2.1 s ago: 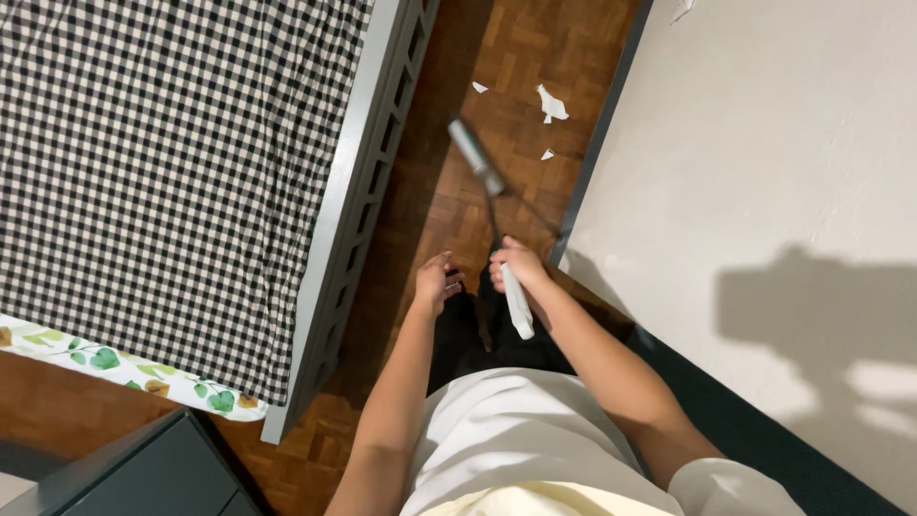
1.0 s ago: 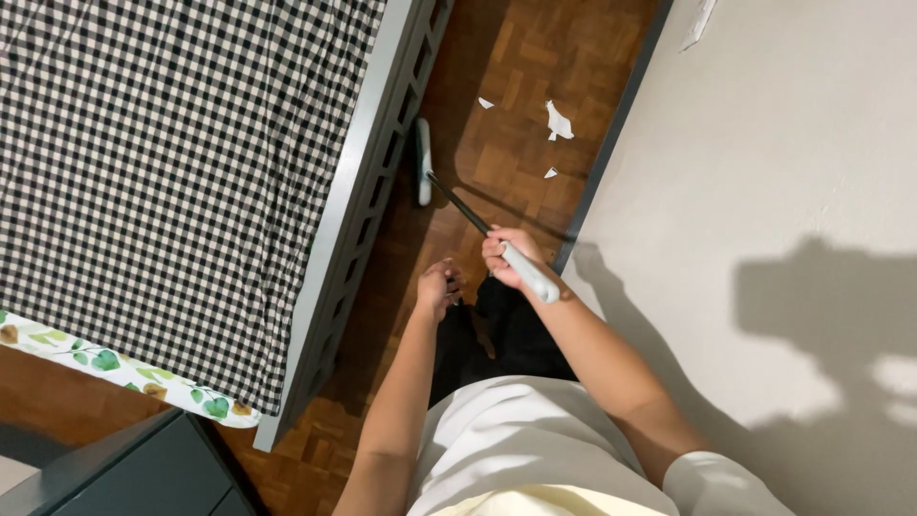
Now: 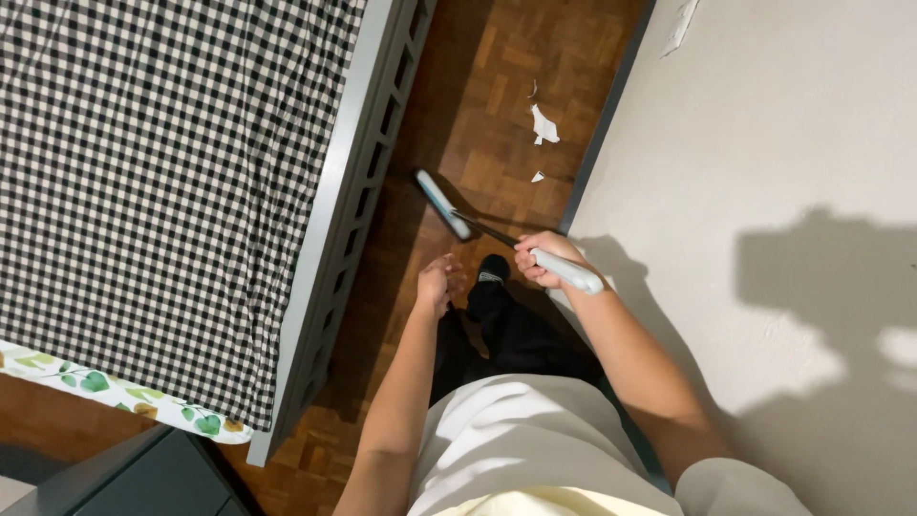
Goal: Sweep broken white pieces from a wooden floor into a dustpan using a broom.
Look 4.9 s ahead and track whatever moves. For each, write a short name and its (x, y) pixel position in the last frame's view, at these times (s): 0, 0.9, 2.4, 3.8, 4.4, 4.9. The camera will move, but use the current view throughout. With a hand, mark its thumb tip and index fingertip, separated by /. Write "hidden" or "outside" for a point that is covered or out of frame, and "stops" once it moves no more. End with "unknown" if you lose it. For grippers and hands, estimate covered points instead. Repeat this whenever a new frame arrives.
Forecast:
broom with white grip: (497, 235) (514, 221) (498, 193) (527, 171) (522, 172) (569, 111)
large white scrap: (543, 126) (543, 126) (541, 108) (537, 52) (537, 52) (525, 2)
small white scrap: (533, 89) (533, 89) (533, 89) (533, 89) (533, 89) (512, 22)
small white scrap: (537, 176) (537, 176) (537, 176) (537, 176) (537, 176) (515, 48)
left hand: (446, 256)/(451, 257) (454, 236)/(458, 238) (422, 181)/(425, 185) (416, 172)/(423, 176) (429, 160)/(433, 165) (449, 138)/(454, 145)
right hand: (518, 247)/(524, 239) (533, 238)/(530, 237) (473, 202)/(472, 207) (544, 209)/(547, 222) (520, 179)/(526, 189) (585, 139)/(592, 151)

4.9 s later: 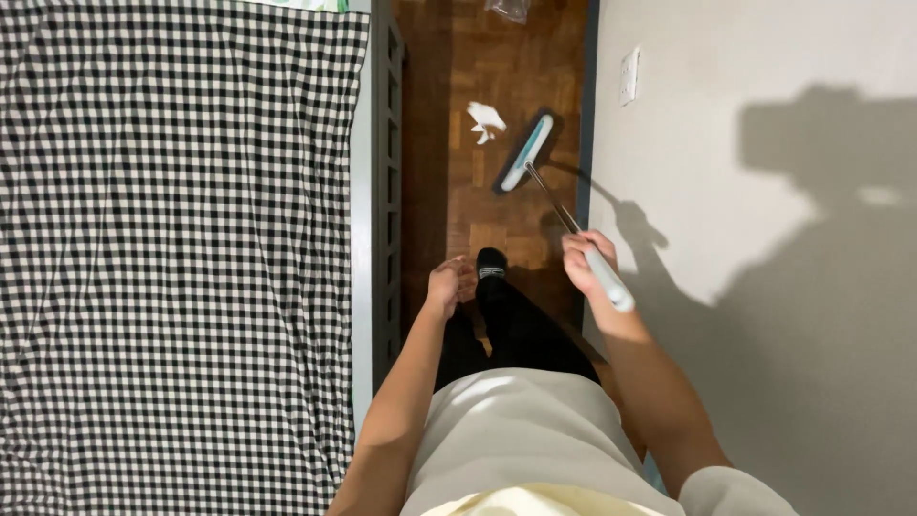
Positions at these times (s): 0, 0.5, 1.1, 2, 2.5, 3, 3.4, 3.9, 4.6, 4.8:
broom with white grip: (559, 209) (561, 253) (545, 185) (564, 260) (552, 190) (528, 241) (513, 184) (526, 243) (550, 222) (543, 208)
large white scrap: (486, 115) (470, 93) stops
left hand: (458, 261)/(463, 260) (471, 248)/(474, 247) (480, 237)/(484, 237) (469, 225)/(473, 227) (461, 228)/(464, 226) (452, 228)/(458, 228) (455, 228)/(459, 231) (451, 229)/(456, 231) stops
right hand: (581, 230)/(591, 238) (579, 251)/(585, 257) (561, 191)/(570, 196) (545, 274)/(549, 276) (538, 219)/(548, 213) (502, 258)/(512, 262) (506, 211)/(514, 211) (496, 261)/(503, 259) (523, 246)/(524, 251) (517, 232)/(522, 233)

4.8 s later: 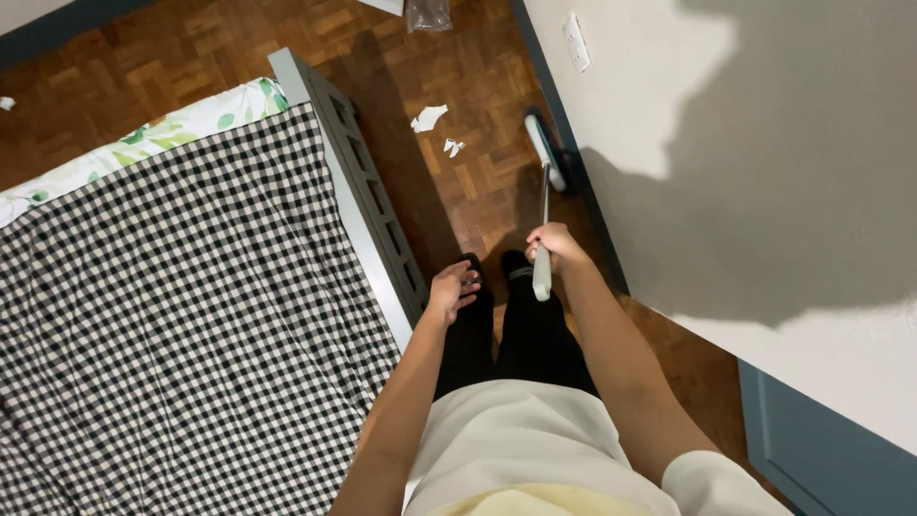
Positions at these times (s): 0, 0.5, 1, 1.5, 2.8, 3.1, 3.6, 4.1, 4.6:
broom with white grip: (546, 205) (498, 202) (541, 257) (470, 188) (460, 172) (466, 109) (495, 130) (466, 106) (530, 87)
large white scrap: (428, 118) (428, 118) (428, 118) (428, 118) (428, 118) (421, 99) (393, 7) stops
left hand: (462, 267)/(467, 264) (473, 254)/(476, 253) (455, 258)/(461, 257) (444, 249)/(451, 247) (437, 201)/(443, 200) (443, 201)/(449, 197) (443, 181)/(449, 178) (445, 174)/(451, 173) (446, 164)/(453, 164)
right hand: (530, 238)/(535, 237) (501, 230)/(509, 227) (531, 276)/(546, 286) (469, 196)/(481, 198) (499, 176)/(508, 172) (494, 116)/(499, 109) (528, 117)/(527, 111) (500, 124)/(495, 107) (553, 74)/(547, 82)

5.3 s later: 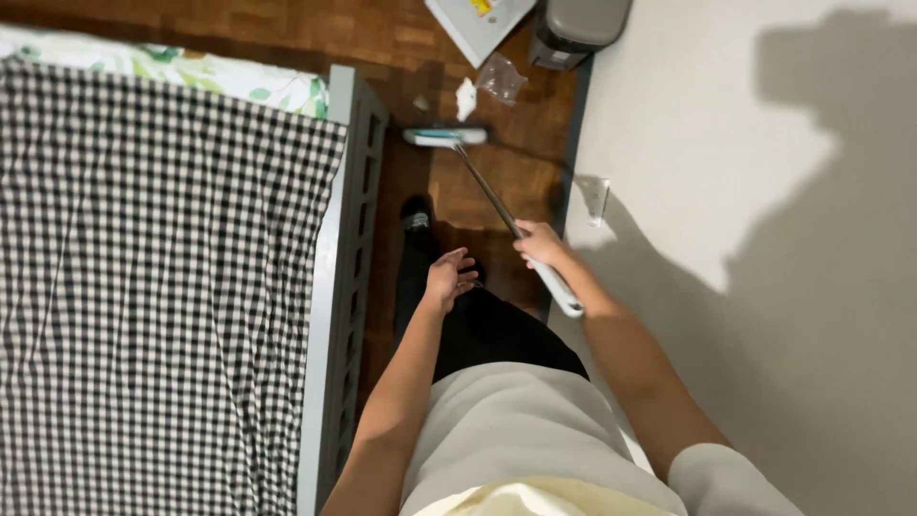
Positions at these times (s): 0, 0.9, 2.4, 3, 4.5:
broom with white grip: (494, 201) (497, 193) (506, 156) (421, 122) (450, 129)
large white scrap: (466, 97) (455, 81) stops
small white scrap: (421, 103) (368, 6) stops
clear plastic wrapper: (500, 79) (500, 79) (500, 79) (473, 79) (429, 36)
left hand: (457, 253)/(463, 250) (442, 185)/(446, 190) (407, 142)/(416, 150) (390, 142)/(400, 149) (387, 138)/(396, 145)
right hand: (514, 247)/(516, 223) (480, 214)/(480, 215) (524, 186)/(525, 184) (412, 139)/(423, 149) (438, 165)/(464, 162)

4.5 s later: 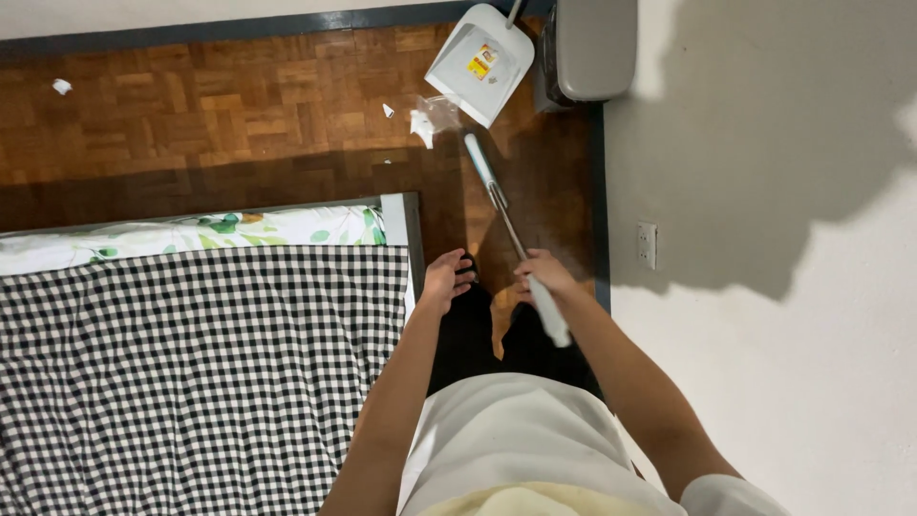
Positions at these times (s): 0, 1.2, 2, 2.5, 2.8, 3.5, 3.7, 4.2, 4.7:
broom with white grip: (512, 234) (505, 230) (475, 161) (520, 181) (483, 142) (590, 143) (609, 144) (608, 98) (570, 88)
large white scrap: (421, 126) (421, 126) (421, 126) (421, 126) (366, 80) (352, 78) stops
small white scrap: (387, 110) (387, 110) (387, 110) (387, 110) (353, 92) (339, 92) stops
clear plastic wrapper: (440, 112) (389, 50) stops
left hand: (454, 255)/(459, 253) (450, 250)/(456, 248) (455, 229)/(460, 228) (470, 207)/(474, 206) (478, 207)/(482, 205) (508, 92)/(508, 92) (533, 21)/(511, 8) outside outside
right hand: (513, 275)/(528, 257) (529, 263)/(547, 267) (509, 190)/(522, 191) (531, 185)/(548, 193) (500, 169)/(499, 149) (611, 158)/(624, 160) (615, 146)/(630, 148) (619, 94)/(624, 95) (598, 80)/(597, 72)

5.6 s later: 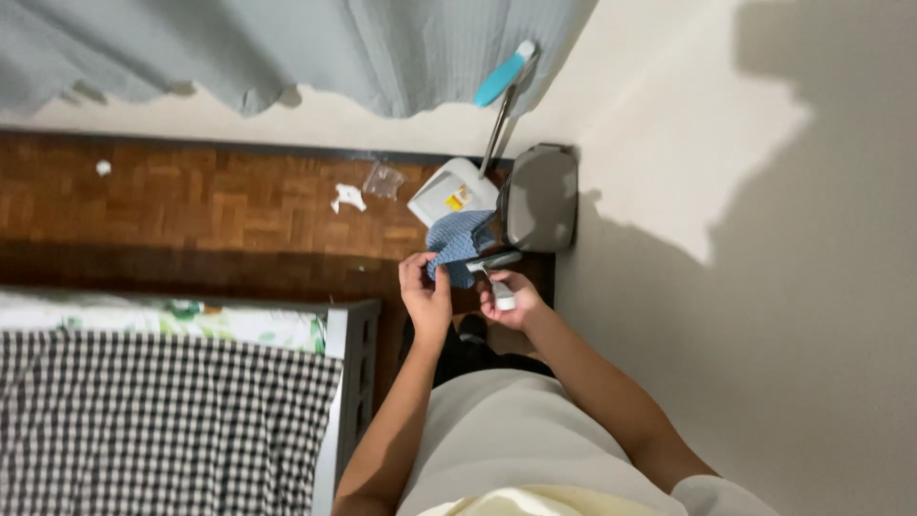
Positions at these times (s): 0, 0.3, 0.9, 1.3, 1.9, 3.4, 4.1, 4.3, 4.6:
broom with white grip: (491, 278) (471, 302) (412, 346) (370, 378) (406, 367) (506, 230) (512, 226) (517, 233) (521, 253)
blue cloth: (458, 244) (414, 281) (335, 368) (288, 397) (298, 390) stops
left hand: (443, 266)/(437, 256) (405, 303)/(395, 299) (321, 401)/(313, 403) (296, 425)/(271, 438) (393, 367)/(386, 362) (505, 118)/(481, 86) (499, 141)/(496, 129) (487, 146)/(484, 145) (451, 154)/(442, 159)
right hand: (492, 274)/(490, 277) (459, 301)/(460, 301) (400, 344)/(408, 343) (363, 382)/(361, 380) (408, 372)/(411, 368) (517, 219)/(518, 226) (529, 220)/(525, 227) (537, 227)/(535, 234) (538, 247)/(541, 250)

